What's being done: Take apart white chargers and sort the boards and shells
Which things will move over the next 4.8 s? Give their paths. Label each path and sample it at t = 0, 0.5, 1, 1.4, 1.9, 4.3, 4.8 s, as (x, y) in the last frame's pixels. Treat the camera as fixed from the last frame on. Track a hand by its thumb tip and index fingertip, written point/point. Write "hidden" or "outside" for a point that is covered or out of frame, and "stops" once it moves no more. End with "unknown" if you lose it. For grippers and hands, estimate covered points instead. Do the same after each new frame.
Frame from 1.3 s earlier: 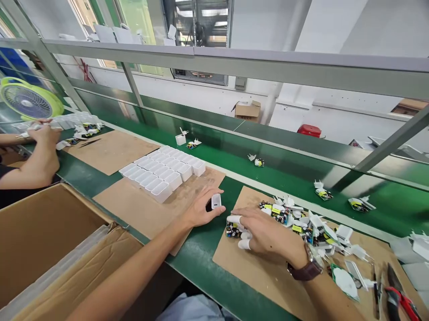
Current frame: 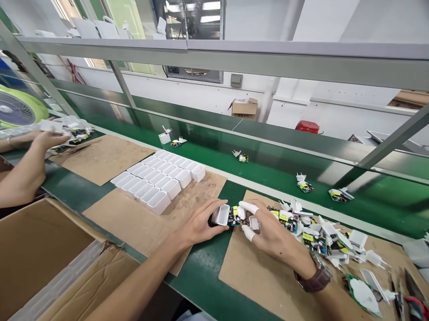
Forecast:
circuit board with white plug cap: (237, 215) (232, 215) (231, 216) (231, 216) (231, 216) (224, 219) (225, 217)
circuit board with white plug cap: (304, 185) (304, 185) (304, 185) (304, 185) (304, 185) (236, 163) (258, 188)
left hand: (227, 227)/(228, 202) (226, 224)/(225, 202) (227, 224)/(228, 205) (228, 224)/(228, 206) (227, 224)/(228, 205) (222, 246)/(230, 218) (225, 238)/(231, 215)
right hand: (247, 224)/(238, 204) (241, 225)/(235, 201) (241, 227)/(234, 202) (242, 227)/(234, 202) (243, 227)/(234, 201) (230, 165)/(233, 161) (257, 194)/(246, 177)

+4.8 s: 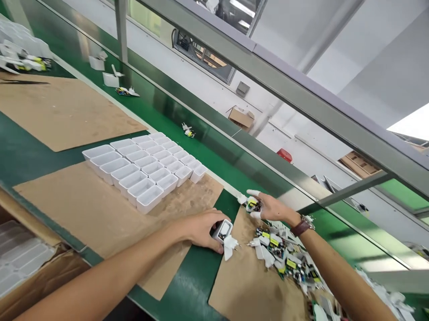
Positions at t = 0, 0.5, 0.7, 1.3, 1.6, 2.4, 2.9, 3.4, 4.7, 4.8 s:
white charger shell: (223, 231) (216, 223) (216, 220) (201, 212) (184, 226) (171, 236) (169, 231) (170, 232) (192, 237) (192, 236)
circuit board with white plug cap: (225, 232) (225, 230) (225, 230) (225, 228) (222, 234) (216, 235) (212, 234) (215, 236) hidden hidden
circuit board with white plug cap: (253, 205) (254, 220) (258, 225) (258, 221) stops
left hand: (224, 258)/(230, 231) (224, 254)/(232, 227) (225, 252)/(233, 224) (222, 232)/(219, 201) (224, 248)/(216, 198) (218, 247)/(224, 213) (216, 245)/(221, 214) (218, 250)/(223, 215) (230, 261)/(234, 228) (229, 258)/(231, 227)
right hand: (254, 213)/(246, 193) (262, 228)/(253, 212) (254, 231)/(245, 214) (229, 247)/(223, 235) (228, 248)/(223, 238) (226, 251)/(224, 239) (224, 252)/(219, 245) (225, 253)/(221, 239) (234, 235)/(219, 236) (234, 235)/(220, 237)

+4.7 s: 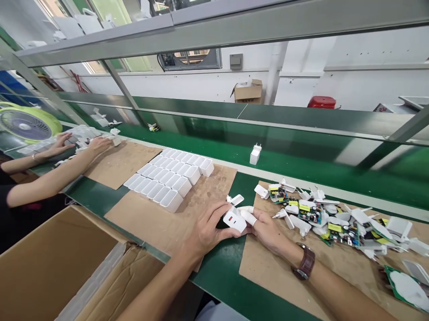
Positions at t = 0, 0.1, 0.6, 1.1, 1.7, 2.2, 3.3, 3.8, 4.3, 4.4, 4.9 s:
white charger shell: (235, 219) (234, 219) (225, 209) (207, 178) (236, 149) (227, 151) stops
circuit board with white plug cap: hidden hidden (234, 196) (217, 176) hidden hidden hidden hidden hidden hidden hidden
circuit board with white plug cap: (276, 192) (276, 192) (276, 192) (276, 192) (276, 192) (276, 192) (244, 246) (245, 251) (247, 256) (242, 256) (240, 244)
left hand: (240, 235)/(234, 206) (238, 233)/(232, 205) (234, 221)/(231, 198) (229, 186)/(221, 178) (259, 148)/(252, 143) (283, 171)/(275, 165) (243, 263)/(260, 245) unknown
right hand: (240, 212)/(232, 216) (240, 212)/(232, 216) (244, 212)/(239, 208) (239, 209)/(234, 213) (232, 213)/(228, 214) (232, 215)/(230, 215) (245, 222)/(238, 222) unknown

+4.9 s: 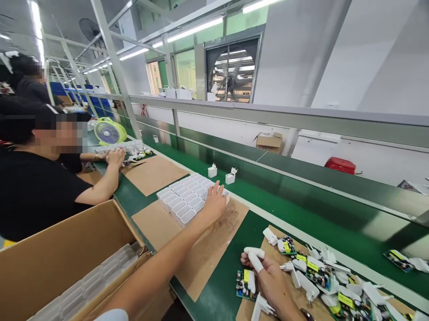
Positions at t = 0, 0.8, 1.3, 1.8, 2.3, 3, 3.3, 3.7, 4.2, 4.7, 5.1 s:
circuit board with white plug cap: (245, 283) (248, 280) (248, 280) (248, 233) (249, 232) (249, 233) (249, 233) (251, 231) (252, 230) (253, 232) (253, 242)
white charger shell: (225, 196) (244, 231) (246, 231) (244, 232) (244, 234) (244, 235) (244, 235) (244, 233) (244, 233) (245, 234) (251, 241)
left hand: (225, 202)/(228, 200) (249, 247)/(248, 216) (246, 244)/(248, 216) (244, 244)/(246, 217) (243, 241)/(247, 217) (245, 242)/(248, 219) (245, 241)/(248, 219) (246, 241)/(249, 219) (245, 240)/(248, 219) (246, 243)/(249, 220) (247, 255)/(254, 226)
right hand: (249, 254)/(244, 251) (261, 303)/(253, 264) (265, 299)/(251, 265) (263, 248)/(255, 221) (264, 248)/(257, 222) (265, 249)/(256, 223) (264, 247)/(257, 222) (265, 246)/(258, 222) (267, 245)/(259, 220) (266, 247)/(258, 221) (257, 248)/(254, 232)

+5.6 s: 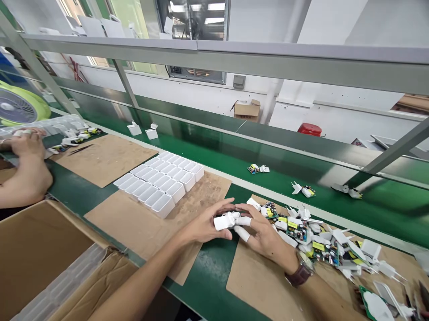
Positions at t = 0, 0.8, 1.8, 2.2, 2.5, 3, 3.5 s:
circuit board with white plug cap: (232, 219) (226, 218) (220, 222) hidden hidden hidden (220, 220)
left hand: (233, 240)/(236, 199) (221, 242)/(207, 193) (219, 226)/(218, 219) (231, 242)/(223, 213) (232, 244)/(221, 213) (228, 238)/(222, 210) (222, 228)/(222, 207)
right hand: (237, 229)/(230, 220) (239, 230)/(231, 219) (233, 234)/(227, 224) (234, 224)/(225, 223) (234, 229)/(226, 226) (231, 229)/(228, 220) (234, 231)/(227, 228)

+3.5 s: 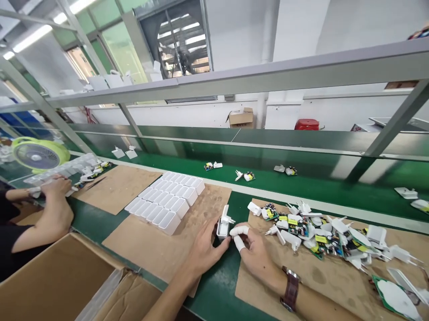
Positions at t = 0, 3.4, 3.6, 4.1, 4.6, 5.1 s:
white charger shell: (223, 228) (130, 149) stops
circuit board with white plug cap: (247, 176) (296, 161) (278, 168) (300, 193) hidden hidden
circuit board with white plug cap: (287, 170) (287, 170) (287, 170) (282, 172) (276, 174) (275, 199)
left hand: (226, 236)/(224, 215) (289, 171)/(285, 160) (272, 177)/(266, 166) (290, 202)/(292, 190) (274, 187)/(271, 173) (273, 212)/(275, 192)
right hand: (236, 237)/(229, 235) (241, 243)/(237, 235) (229, 249)/(219, 245) (232, 251)/(220, 249) (230, 249)/(219, 247) (230, 253)/(220, 253)

